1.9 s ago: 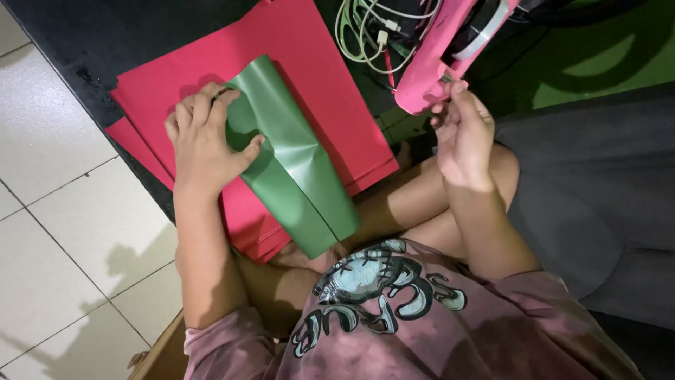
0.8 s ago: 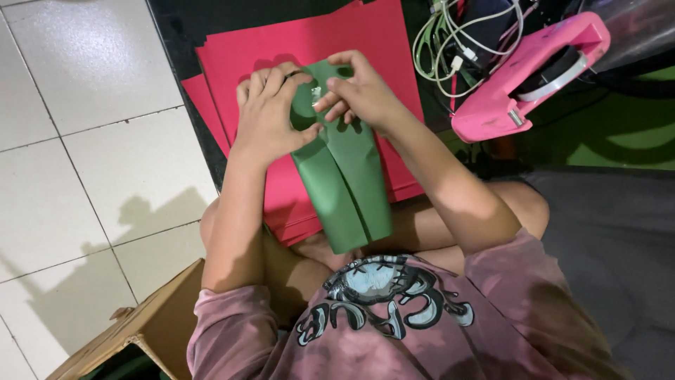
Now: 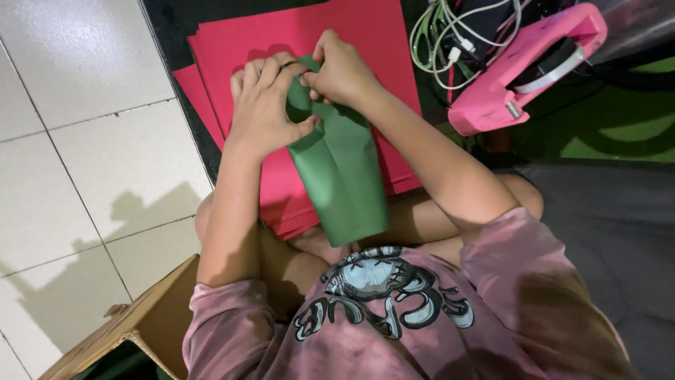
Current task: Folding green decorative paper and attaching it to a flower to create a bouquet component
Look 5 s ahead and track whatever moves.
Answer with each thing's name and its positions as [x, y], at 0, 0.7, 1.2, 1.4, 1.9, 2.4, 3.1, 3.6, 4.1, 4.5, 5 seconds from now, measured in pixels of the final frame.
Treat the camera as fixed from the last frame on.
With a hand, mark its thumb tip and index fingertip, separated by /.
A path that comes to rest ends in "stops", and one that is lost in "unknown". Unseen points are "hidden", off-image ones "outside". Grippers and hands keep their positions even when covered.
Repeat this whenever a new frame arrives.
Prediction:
green paper wrap with red flower inside: [335, 153] [332, 146] [345, 136] [340, 146] [339, 148] [327, 160] [341, 136] [342, 137] [341, 135] [340, 129] [335, 119]
left hand: [314, 122]/[301, 65] [311, 127]/[297, 71] [244, 166]/[230, 132] [259, 168]/[241, 148] [178, 190]/[193, 176] [239, 180]/[245, 174] [261, 172]/[257, 150] [260, 172]/[253, 160] [256, 170]/[253, 159] [247, 167]/[250, 158] [236, 169]/[252, 155]
right hand: [306, 79]/[320, 61] [358, 160]/[372, 129] [358, 174]/[351, 173] [351, 193]/[355, 174] [358, 191]/[351, 112] [384, 183]/[367, 105] [356, 169]/[340, 92] [351, 176]/[330, 94] [347, 172]/[330, 92] [348, 153]/[335, 107] [334, 163]/[330, 80]

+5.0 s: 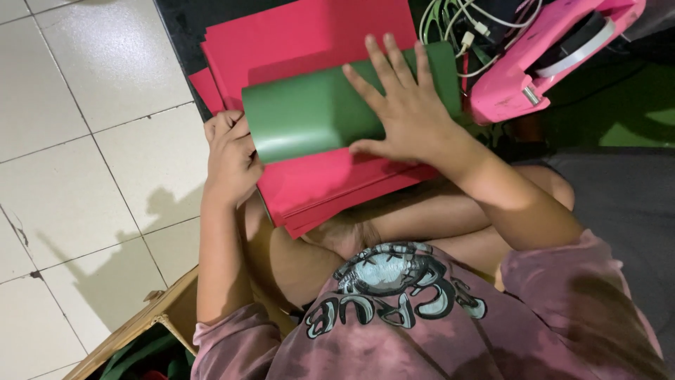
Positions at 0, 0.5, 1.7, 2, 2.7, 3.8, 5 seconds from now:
green paper wrap with red flower inside: [351, 104] [356, 112] [351, 118] [350, 115] [358, 125] [356, 119] [348, 105]
left hand: [255, 156]/[271, 141] [255, 160]/[266, 144] [261, 154]/[272, 140] [259, 157]/[270, 140] [272, 158]/[272, 147] [271, 156]/[272, 145] [237, 137]/[259, 130]
right hand: [350, 149]/[346, 65] [367, 143]/[344, 75] [343, 174]/[317, 114] [346, 166]/[336, 79] [365, 159]/[347, 87] [367, 139]/[351, 93] [411, 117]/[425, 97]

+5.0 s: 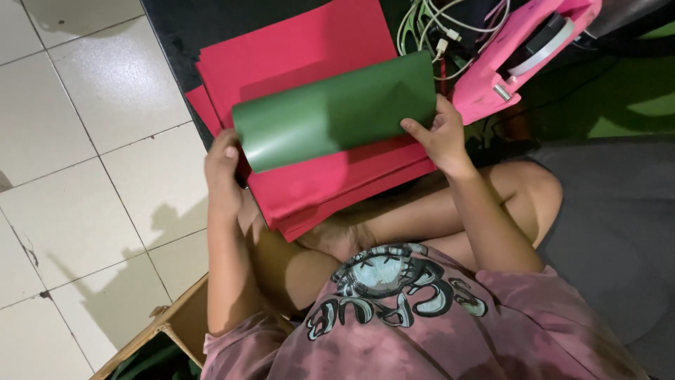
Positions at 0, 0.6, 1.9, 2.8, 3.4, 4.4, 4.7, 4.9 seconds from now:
green paper wrap with red flower inside: [336, 113] [338, 111] [336, 130] [335, 125] stops
left hand: [231, 148]/[253, 140] [186, 113]/[252, 108] [228, 141]/[219, 129] [266, 147]/[207, 123] stops
right hand: [399, 121]/[411, 102] [417, 118]/[438, 81] [358, 152]/[326, 89] [346, 157]/[316, 84] [343, 146]/[319, 98] [339, 151]/[322, 84] [343, 145]/[324, 101] [342, 150]/[324, 107]

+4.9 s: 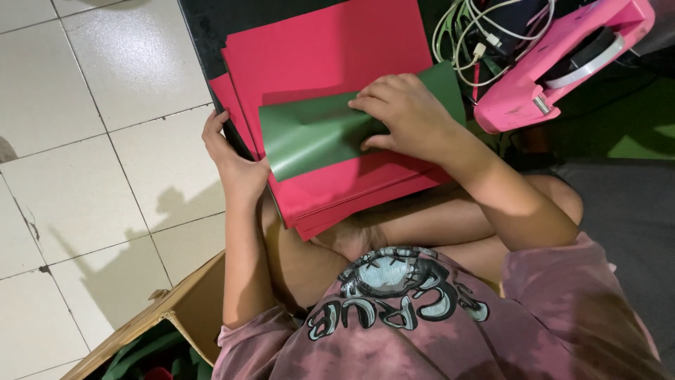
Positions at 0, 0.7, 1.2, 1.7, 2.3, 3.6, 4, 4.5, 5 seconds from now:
left hand: [283, 140]/[226, 113] [280, 140]/[227, 115] [282, 141]/[225, 114] [278, 141]/[226, 115] [279, 141]/[226, 115] [273, 137]/[226, 111] [230, 118]/[270, 127] [258, 121]/[259, 126] [218, 103]/[270, 118]
right hand: [367, 147]/[352, 102] [350, 174]/[344, 81] [348, 181]/[325, 124] [365, 163]/[354, 74] [373, 159]/[353, 82] [432, 103]/[436, 102] [424, 88]/[429, 90] [438, 79]/[440, 86] [378, 140]/[371, 51]

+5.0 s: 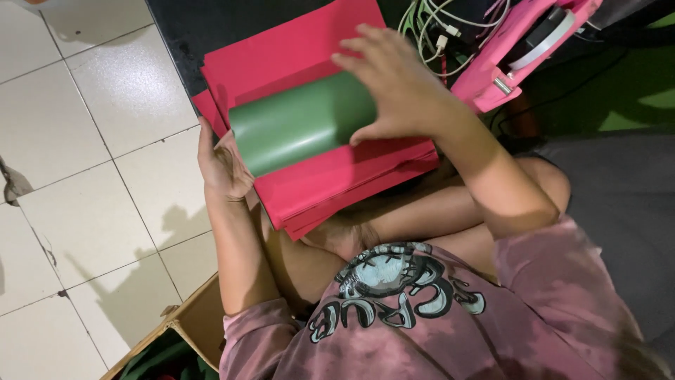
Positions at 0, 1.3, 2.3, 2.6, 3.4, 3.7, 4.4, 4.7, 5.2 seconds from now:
left hand: [198, 123]/[249, 132] [247, 156]/[250, 141] [248, 149]/[249, 138] [231, 147]/[243, 147] [198, 138]/[223, 168] [198, 153]/[214, 170] [301, 149]/[297, 129] [290, 147]/[292, 135] [309, 152]/[293, 124]
right hand: [354, 141]/[333, 56] [404, 67]/[429, 28] [342, 154]/[327, 69] [328, 151]/[299, 99] [325, 142]/[308, 111] [312, 151]/[304, 109] [359, 140]/[343, 106] [359, 138]/[355, 112] [370, 133]/[357, 81]

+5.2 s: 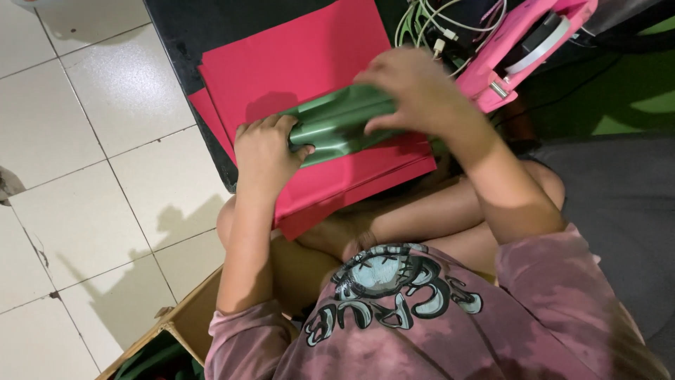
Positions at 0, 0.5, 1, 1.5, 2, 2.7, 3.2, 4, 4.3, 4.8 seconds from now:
left hand: [306, 150]/[291, 122] [304, 150]/[286, 124] [296, 146]/[285, 124] [293, 147]/[286, 124] [261, 165]/[219, 125] [210, 186]/[194, 180] [225, 188]/[211, 175] [295, 145]/[293, 132] [291, 144]/[289, 135] [278, 151]/[274, 142]
right hand: [369, 132]/[357, 80] [408, 101]/[424, 72] [396, 108]/[416, 73] [362, 125]/[346, 98] [348, 128]/[330, 108] [359, 123]/[338, 108] [363, 120]/[342, 107] [351, 125]/[328, 107] [343, 122]/[330, 110] [343, 125]/[325, 104]

